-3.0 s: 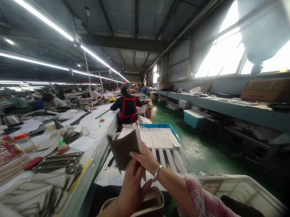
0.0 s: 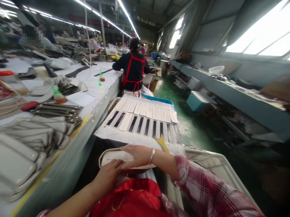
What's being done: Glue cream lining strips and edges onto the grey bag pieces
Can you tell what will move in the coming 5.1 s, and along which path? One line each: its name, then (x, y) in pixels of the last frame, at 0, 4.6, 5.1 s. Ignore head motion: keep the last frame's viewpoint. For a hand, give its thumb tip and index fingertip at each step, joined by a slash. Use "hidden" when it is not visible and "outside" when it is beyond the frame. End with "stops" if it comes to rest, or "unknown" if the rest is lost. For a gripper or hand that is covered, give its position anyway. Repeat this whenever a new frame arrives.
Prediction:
grey-brown bag insert with cream strip base: (119, 159) (130, 158) (127, 161)
left hand: (125, 175)/(128, 164) (105, 153)/(102, 164) unknown
right hand: (131, 161)/(126, 152) (153, 153)/(155, 158) (153, 151)/(154, 155)

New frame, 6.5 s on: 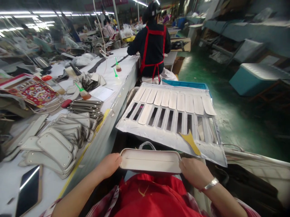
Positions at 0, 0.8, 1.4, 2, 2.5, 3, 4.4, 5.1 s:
grey-brown bag insert with cream strip base: (150, 161) (151, 162) (150, 161) (152, 160) (146, 163) (146, 163) (144, 162) (149, 163)
grey bag shell with handle: (150, 171) (151, 172) (150, 172) (152, 171) (147, 168) (146, 168) (145, 167) (148, 175)
left hand: (121, 156)/(120, 164) (122, 157)/(120, 164) (121, 154)/(120, 163) (127, 155)/(120, 162) (169, 179)/(174, 169) (171, 185)/(176, 170) (173, 188)/(175, 169) (121, 157)/(117, 159)
right hand: (182, 164)/(184, 168) (181, 165)/(184, 170) (182, 166)/(184, 169) (182, 164)/(183, 169) (183, 165)/(184, 171) (183, 161)/(184, 169) (173, 160)/(182, 169) (173, 162)/(182, 170)

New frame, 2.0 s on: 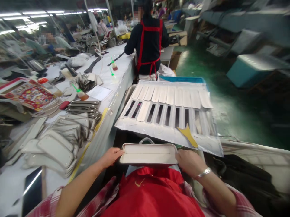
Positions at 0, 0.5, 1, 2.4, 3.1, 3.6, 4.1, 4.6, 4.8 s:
grey-brown bag insert with cream strip base: (149, 154) (142, 157) (142, 157) (141, 156) (145, 157) (144, 153) (145, 159) (149, 162) (149, 161)
grey bag shell with handle: (149, 164) (144, 162) (143, 161) (142, 161) (145, 168) (145, 160) (146, 166) (151, 168) (150, 167)
left hand: (124, 151)/(117, 158) (164, 169)/(168, 161) (166, 175)/(171, 161) (169, 178)/(170, 161) (119, 153)/(115, 156) (124, 150)/(121, 153) (153, 151)/(158, 144) (156, 155)/(164, 155) (156, 155)/(163, 153)
right hand: (176, 156)/(178, 160) (177, 156)/(179, 162) (176, 152)/(178, 160) (168, 153)/(176, 160) (168, 154)/(177, 161) (170, 152)/(174, 159) (169, 149)/(165, 146) unknown

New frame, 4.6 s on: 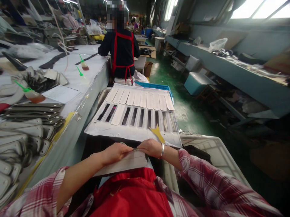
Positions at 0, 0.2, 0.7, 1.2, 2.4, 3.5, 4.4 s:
grey-brown bag insert with cream strip base: (121, 163) (121, 162) (119, 161) (116, 160) stops
grey bag shell with handle: (122, 168) (122, 167) (120, 166) (117, 154) stops
left hand: (128, 154)/(135, 153) (128, 155)/(135, 152) (128, 154)/(134, 149) (116, 154)/(126, 151) (89, 159)/(101, 155) (130, 169)/(131, 168) (131, 164)/(131, 165)

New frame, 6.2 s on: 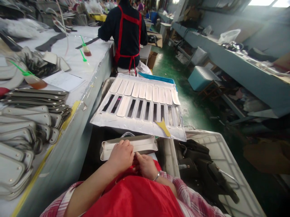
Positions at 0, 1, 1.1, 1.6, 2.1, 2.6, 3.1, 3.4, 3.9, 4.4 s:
grey-brown bag insert with cream strip base: (129, 147) (128, 146) (127, 146) (125, 146) (130, 152) (128, 148) (131, 147) (134, 150) (132, 147) (137, 145)
grey bag shell with handle: (130, 141) (128, 141) (128, 140) (125, 140) (132, 159) (130, 152) (132, 150) (136, 157) (135, 152) (138, 149)
yellow plastic scraper: (163, 127) (163, 127) (163, 127) (163, 127) (163, 127) (163, 126) (162, 124) (162, 122) (158, 148) (157, 147)
left hand: (133, 152)/(131, 154) (115, 152)/(115, 154) (114, 153)/(114, 155) (100, 155)/(100, 158) (108, 159)/(110, 146) (146, 158)/(148, 140) (149, 158)/(150, 138) (152, 154)/(156, 138) (155, 142)/(159, 140) (156, 131)/(160, 140)
right hand: (136, 151)/(133, 159) (122, 153)/(118, 162) (119, 152)/(116, 163) (108, 152)/(105, 163) (120, 159)/(112, 181) (170, 133)/(170, 131) (166, 123)/(166, 124) (166, 124)/(167, 125) (168, 144)/(169, 147) (156, 130)/(160, 136)

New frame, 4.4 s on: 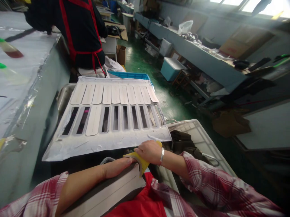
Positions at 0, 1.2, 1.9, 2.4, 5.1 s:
grey-brown bag insert with cream strip base: (108, 193) (105, 196) (102, 204) (100, 204) (104, 207)
grey bag shell with handle: (111, 200) (102, 187) (99, 194) (97, 195) outside
yellow plastic scraper: (143, 160) (142, 161) (143, 167) (143, 166) (147, 176)
left hand: (133, 157)/(142, 162) (132, 150)/(135, 162) (133, 154)/(135, 165) (133, 163)/(136, 165) (137, 184)/(138, 160)
right hand: (135, 149)/(142, 153) (127, 152)/(136, 154) (130, 153)/(138, 158) (129, 154)/(137, 159) (147, 184)/(150, 179)

